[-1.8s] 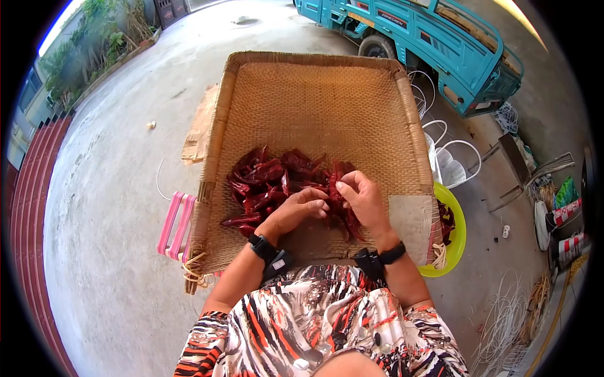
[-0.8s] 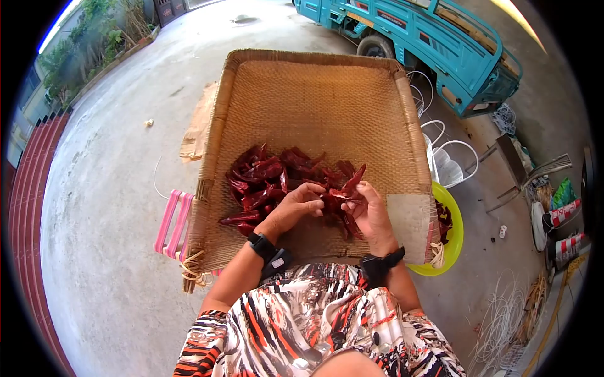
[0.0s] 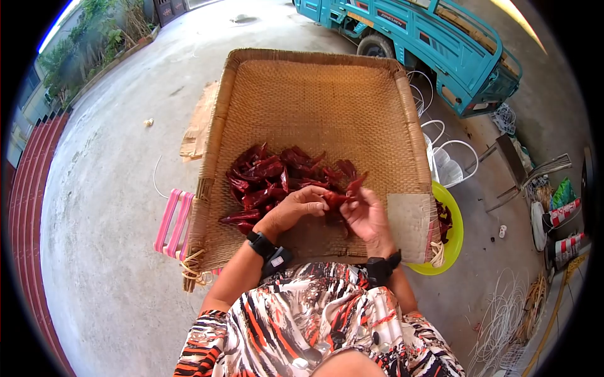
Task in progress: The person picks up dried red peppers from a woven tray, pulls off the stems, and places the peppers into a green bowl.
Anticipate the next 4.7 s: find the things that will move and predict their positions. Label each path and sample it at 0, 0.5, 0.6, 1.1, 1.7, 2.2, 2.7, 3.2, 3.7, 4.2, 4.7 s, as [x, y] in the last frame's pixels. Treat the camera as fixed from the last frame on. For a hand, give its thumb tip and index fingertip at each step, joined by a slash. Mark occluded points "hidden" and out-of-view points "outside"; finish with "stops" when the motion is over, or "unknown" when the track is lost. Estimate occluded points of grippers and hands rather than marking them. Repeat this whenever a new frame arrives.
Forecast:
dried red pepper: hidden [357, 204] [357, 204] [358, 197] [351, 193] hidden hidden hidden hidden hidden hidden
dried red pepper: [352, 225] [352, 225] [352, 225] [352, 225] [352, 225] [352, 225] [352, 225] [352, 225] [353, 205] [338, 214] [449, 198]
left hand: [322, 204]/[327, 198] [320, 196]/[328, 191] [318, 193]/[326, 188] [331, 188]/[335, 186] [335, 204]/[336, 204] [327, 189]/[331, 188] [330, 193]/[333, 193] [327, 192]/[331, 193] [332, 199]/[336, 192] [331, 205]/[331, 208] [327, 193]/[333, 192]
right hand: [364, 187]/[359, 186] [440, 195]/[450, 192] [425, 193]/[435, 187] [354, 195]/[359, 185] [359, 192]/[356, 190] [430, 196]/[439, 189] [364, 216]/[363, 205] [428, 202]/[439, 190] [360, 215]/[364, 206] [348, 218]/[346, 214] [439, 193]/[431, 191]

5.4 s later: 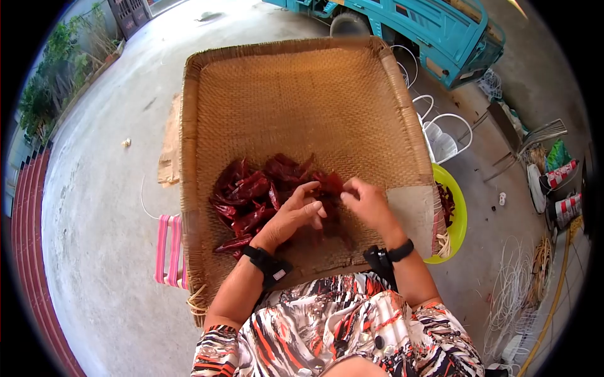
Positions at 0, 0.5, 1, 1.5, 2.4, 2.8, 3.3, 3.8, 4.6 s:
dried red pepper: [331, 184] [353, 191] hidden hidden hidden hidden hidden hidden hidden
dried red pepper: hidden [327, 179] [327, 179] [330, 186] [329, 218] [334, 216] hidden hidden hidden
dried red pepper: hidden hidden hidden hidden hidden hidden [331, 202] [335, 202] [440, 182]
left hand: [319, 202]/[323, 190] [319, 199]/[327, 203] [322, 208]/[323, 215] [323, 211]/[323, 216] [325, 216]/[324, 208] [325, 213]/[321, 209] [322, 209]/[323, 194] [323, 208]/[325, 196] [318, 203]/[322, 211]
right hand: [343, 197]/[346, 191] [361, 205]/[360, 201] [365, 192]/[364, 183] [339, 186]/[334, 173] [337, 222]/[328, 209] [343, 221]/[339, 210] [439, 187]/[445, 178] [346, 204]/[343, 198] [437, 190]/[431, 186]

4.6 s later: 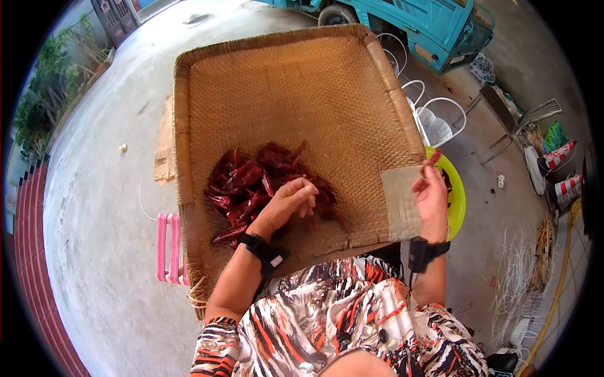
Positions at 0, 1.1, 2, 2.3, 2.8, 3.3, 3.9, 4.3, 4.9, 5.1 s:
dried red pepper: hidden hidden [318, 197] [318, 194] [337, 182] [334, 195] hidden hidden hidden hidden
dried red pepper: hidden hidden hidden hidden hidden [302, 181] [302, 181] [300, 184] [328, 191] [332, 196]
left hand: [311, 187]/[316, 195] [321, 203]/[320, 203] [294, 180]/[287, 195] [295, 180]/[289, 195] [315, 195]/[314, 191] [319, 201]/[318, 204] [306, 205]/[299, 216] [320, 226]/[310, 234] [310, 188]/[317, 188] [309, 189]/[316, 191]
right hand: [431, 168]/[425, 164] [338, 218]/[343, 213] [385, 180]/[381, 178] [322, 201]/[321, 186] [331, 191]/[326, 184] [342, 187]/[340, 187] [391, 168]/[387, 165] [311, 190]/[306, 175] [333, 197]/[330, 185] [332, 201]/[326, 192]

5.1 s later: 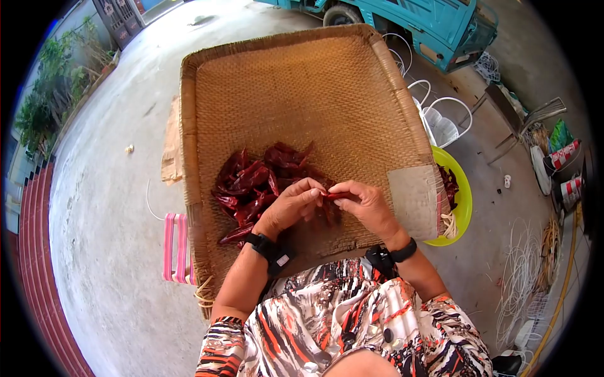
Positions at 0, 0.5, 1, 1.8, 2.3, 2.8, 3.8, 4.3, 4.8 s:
dried red pepper: [339, 196] [393, 158] hidden hidden hidden hidden hidden hidden hidden
dried red pepper: hidden [335, 192] [335, 192] [338, 189] [327, 194] [322, 203] hidden hidden hidden
dried red pepper: hidden hidden hidden hidden hidden hidden [340, 193] [418, 168] hidden
left hand: [316, 189]/[323, 191] [303, 182]/[313, 191] [302, 182]/[309, 194] [316, 192]/[322, 184] [319, 189]/[326, 182] [317, 197]/[323, 199] [301, 183]/[302, 197] stops
right hand: [339, 202]/[333, 192] [400, 166]/[398, 157] [383, 180]/[387, 168] [345, 196]/[351, 186] [334, 197]/[337, 192] [330, 213]/[330, 207] [342, 199]/[344, 191] [422, 167]/[423, 163] [367, 203]/[363, 190]

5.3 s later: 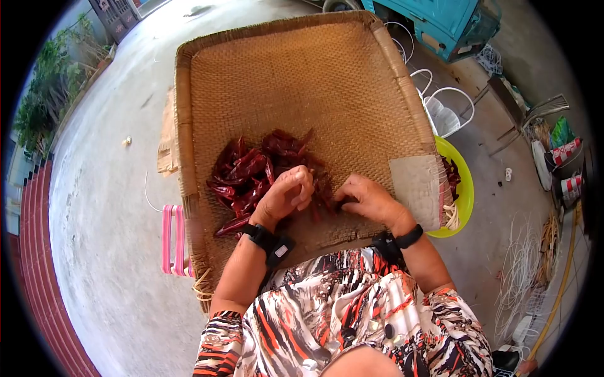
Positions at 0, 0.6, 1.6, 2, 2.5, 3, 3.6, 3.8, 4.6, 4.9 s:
dried red pepper: [341, 203] [346, 188] hidden hidden hidden hidden hidden hidden hidden hidden
dried red pepper: hidden [323, 184] [323, 184] [324, 185] [323, 188] [458, 161] hidden hidden hidden hidden
dried red pepper: [326, 202] [326, 202] [326, 202] [326, 202] [326, 202] [326, 202] [314, 196] [317, 199] [320, 183] [320, 193]
left hand: [300, 170]/[301, 187] [303, 171]/[304, 187] [302, 172]/[303, 186] [302, 171]/[304, 186] [317, 184]/[316, 187] [292, 168]/[294, 181] [293, 168]/[294, 182] [297, 169]/[304, 175] [317, 184]/[315, 178] [317, 183]/[314, 183]
right hand: [347, 208]/[340, 199] [355, 189]/[354, 184] [365, 186]/[362, 179] [335, 192]/[330, 187] [327, 191]/[329, 186] [459, 158]/[464, 154] [324, 198]/[316, 196] [328, 197]/[322, 191] [332, 191]/[334, 188] [331, 198]/[334, 193]

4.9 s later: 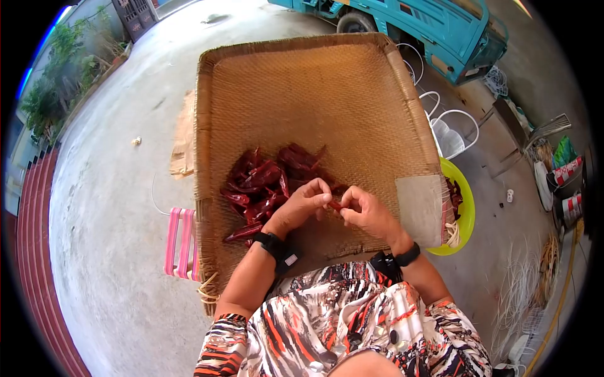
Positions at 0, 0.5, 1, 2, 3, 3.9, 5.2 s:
dried red pepper: hidden hidden [318, 223] [330, 203] hidden hidden hidden
dried red pepper: hidden hidden [340, 187] [340, 187] [340, 187] [337, 204] hidden
left hand: [329, 196]/[326, 197] [328, 197]/[331, 196] [310, 182]/[322, 183] [327, 196]/[326, 196] [314, 180]/[310, 196] [332, 197]/[333, 201] [330, 205]/[327, 215]
right hand: [341, 211]/[344, 207] [347, 204]/[346, 198] [452, 179]/[456, 173] [332, 209]/[333, 204] [376, 189]/[376, 179] [346, 208]/[347, 202] [309, 175]/[303, 159]

